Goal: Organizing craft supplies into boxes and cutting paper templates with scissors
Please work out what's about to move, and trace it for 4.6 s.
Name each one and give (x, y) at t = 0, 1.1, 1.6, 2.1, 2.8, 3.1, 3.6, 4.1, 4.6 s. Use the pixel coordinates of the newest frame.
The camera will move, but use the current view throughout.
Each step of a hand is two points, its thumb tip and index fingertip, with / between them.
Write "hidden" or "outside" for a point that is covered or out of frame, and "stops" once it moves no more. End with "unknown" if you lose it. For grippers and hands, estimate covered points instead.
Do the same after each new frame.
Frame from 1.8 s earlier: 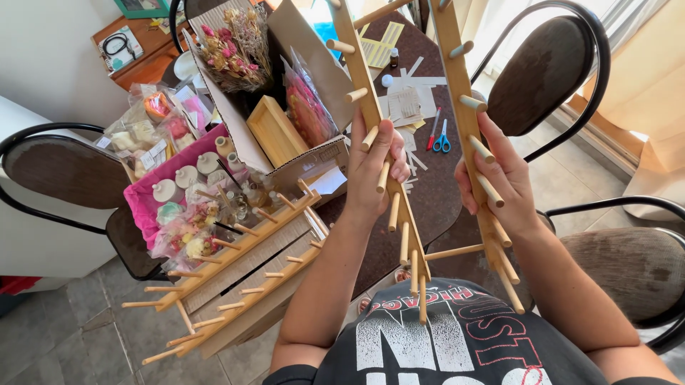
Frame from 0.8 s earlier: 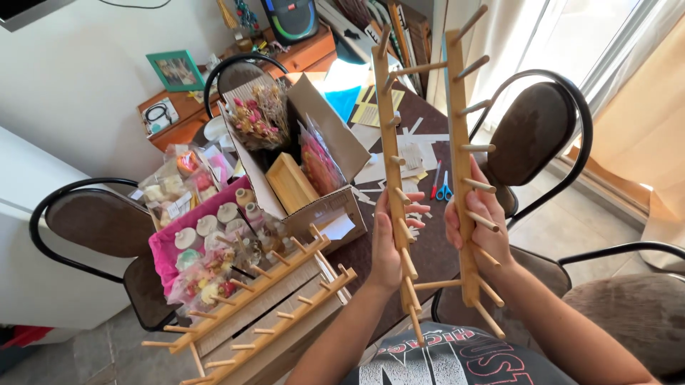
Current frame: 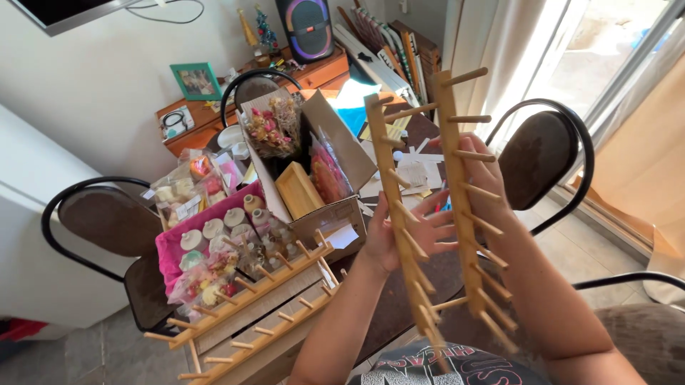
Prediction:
wooden peg rack: (428, 209) (448, 218) (440, 201) (441, 222) (402, 235) (368, 275) (352, 288) (349, 285) (341, 283)
left hand: (375, 192)/(447, 190) (371, 266)/(468, 268) (405, 319)/(310, 248) (347, 311)/(288, 240) (290, 331)/(236, 251) outside/(203, 283) outside/(193, 317) outside/(204, 307) outside/(191, 317)
right hand: (469, 142)/(447, 146) (441, 98)/(422, 83) unknown

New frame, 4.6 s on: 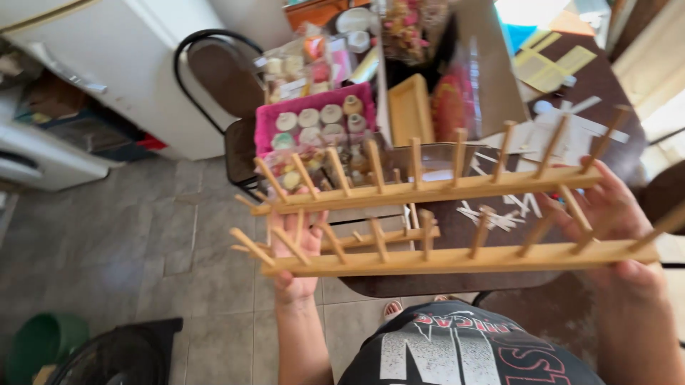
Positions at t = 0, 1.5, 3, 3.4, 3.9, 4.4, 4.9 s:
wooden peg rack: (439, 225) (360, 213) (237, 171) (322, 181) (333, 184) (332, 190) (340, 190)
left hand: (290, 274)/(282, 192) (360, 256)/(409, 181) (240, 206)/(219, 96) (310, 228)/(315, 148) (326, 228)/(329, 157) (310, 233)/(324, 163) (227, 203)/(249, 185)
right hand: (623, 268)/(589, 160) (412, 233)/(430, 204) (529, 159)/(550, 171) (522, 190)/(532, 198) (496, 222)/(505, 230) (468, 203)/(472, 205) (429, 174)/(418, 158)

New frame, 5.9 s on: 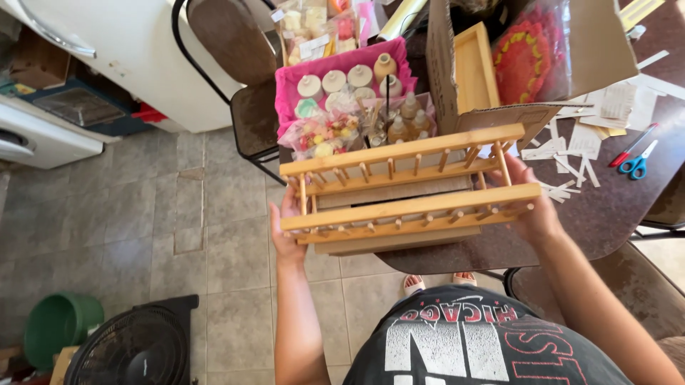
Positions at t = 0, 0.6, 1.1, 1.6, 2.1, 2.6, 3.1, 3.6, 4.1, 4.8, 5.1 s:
wooden peg rack: (407, 182) (388, 191) (352, 200) (388, 217) stops
wooden peg rack: (405, 200) (385, 201) (357, 206) (382, 224) (382, 224) hidden hidden hidden hidden hidden hidden
closed cardboard box: (398, 217) (387, 211) (367, 211) (448, 211) stops
printed kraft paper sheets: (610, 105) (610, 105) (610, 105) (610, 105) (610, 105) (610, 105) (610, 105) (598, 114) (588, 152) (593, 149) (593, 149)
bunch of kraft paper strips: (562, 155) (562, 155) (562, 155) (562, 155) (569, 131) (576, 156) (582, 165) (627, 143) stops
left hand: (273, 201)/(296, 179) (287, 245)/(303, 235) unknown
right hand: (520, 167)/(504, 151) (458, 210)/(445, 218) (444, 212)/(440, 203) (591, 199)/(596, 194) (560, 139)/(567, 118) (544, 185)/(535, 167) (554, 182)/(559, 154) (607, 120)/(624, 114) (579, 160)/(577, 162) (601, 119)/(599, 114) (595, 126)/(599, 120)

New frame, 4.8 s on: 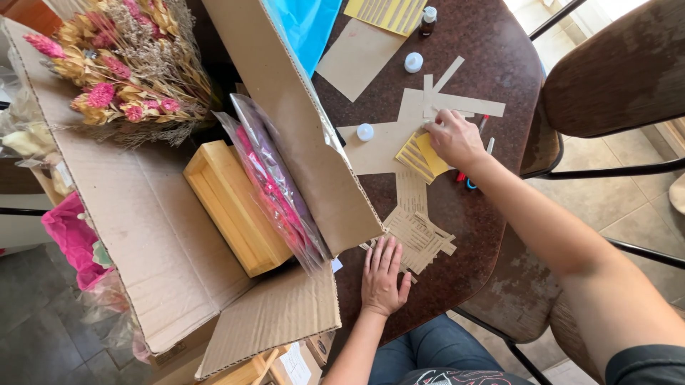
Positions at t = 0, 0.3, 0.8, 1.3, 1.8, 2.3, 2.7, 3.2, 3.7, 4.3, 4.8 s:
blue-handled scissors: (472, 181) (472, 181) (472, 181) (472, 181) (472, 181) (483, 170) (489, 170) (499, 85) stops
red pen: (474, 148) (474, 148) (474, 148) (474, 148) (474, 148) (462, 191) (473, 187) (487, 97) stops
three metal rings: (430, 123) (431, 126) (454, 97) (472, 33) (475, 40) stops
white LED tealight: (365, 132) (365, 132) (365, 132) (365, 132) (365, 132) (365, 132) (365, 132) (365, 132) (365, 132) (438, 72) (437, 70)
long kraft paper sheet: (387, 148) (387, 148) (387, 148) (387, 148) (392, 153) (405, 185) (405, 185) (405, 185) (405, 191) stops
small yellow sticker sheets: (424, 156) (424, 156) (424, 156) (424, 156) (405, 160) (417, 217) stops
kraft paper offcut with strips: (433, 104) (433, 104) (433, 104) (433, 104) (433, 104) (433, 104) (433, 104) (433, 104) (463, 175) (452, 182) (452, 182)
right hand: (432, 135)/(428, 129) (433, 136)/(434, 127) (447, 103)/(454, 102) (467, 45)/(474, 26) (410, 180)/(412, 145) (476, 165)/(488, 140) (476, 176)/(494, 164) (489, 87)/(500, 76) (422, 184)/(425, 155) (427, 102)/(443, 78) (413, 134)/(420, 105)

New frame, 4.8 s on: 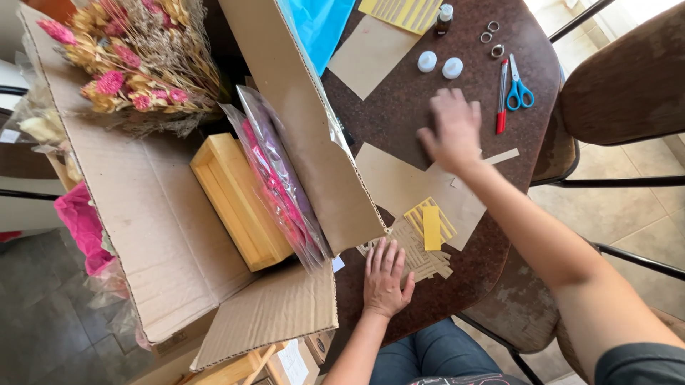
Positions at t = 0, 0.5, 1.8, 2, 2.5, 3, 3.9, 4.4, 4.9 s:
blue-handled scissors: (518, 89) (518, 89) (518, 89) (518, 89) (518, 89) (518, 89) (532, 100) (453, 286) (443, 278)
long kraft paper sheet: (412, 192) (413, 192) (543, 307) (520, 289) (521, 243) (503, 255) (439, 220) stops
left hand: (412, 273)/(404, 250) (412, 273)/(404, 249) (407, 254)/(469, 244) (381, 247)/(471, 266) (409, 254)/(417, 259) (438, 270)/(441, 254) (410, 244)/(401, 238) (420, 238)/(412, 237) (418, 239)/(412, 240)
right hand: (422, 134)/(432, 105) (452, 208)/(462, 197) (584, 275)/(586, 274) (560, 268)/(554, 255) (503, 294)/(493, 287) (501, 297)/(494, 296) (530, 105)/(538, 105) (456, 285)/(457, 308) (444, 278)/(443, 295)

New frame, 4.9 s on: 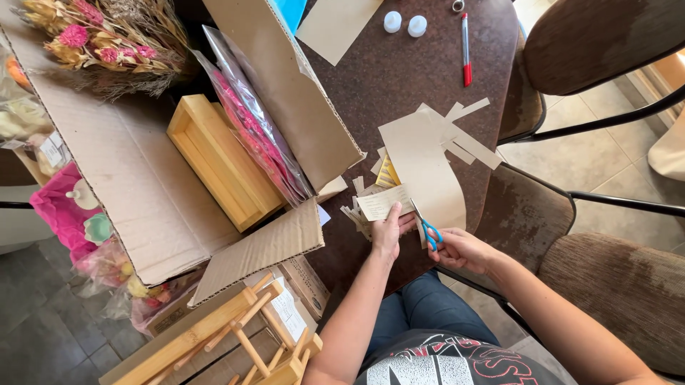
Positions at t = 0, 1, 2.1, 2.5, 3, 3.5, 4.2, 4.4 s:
blue-handled scissors: (427, 229) (424, 225) (461, 137) (406, 74) stops
long kraft paper sheet: (424, 176) (427, 183) (437, 188) (437, 188) (437, 187) (416, 204) (495, 317) (496, 321)
bunch of kraft paper strips: (356, 212) (356, 212) (356, 212) (356, 212) (356, 212) (356, 212) (356, 212) (375, 238)
left hand: (401, 198)/(396, 202) (408, 204)/(406, 207) (409, 252)/(405, 256) (424, 223)/(416, 192) (424, 225)/(411, 188) (412, 204)/(421, 182) (463, 341)/(472, 340) (452, 343)/(458, 337)
right hand: (429, 230)/(430, 247) (421, 228)/(425, 242) (458, 148)/(475, 157) (416, 85)/(423, 77) (445, 181)/(452, 178) (422, 245)/(420, 241) (418, 243)/(416, 221) (373, 267)/(359, 238)

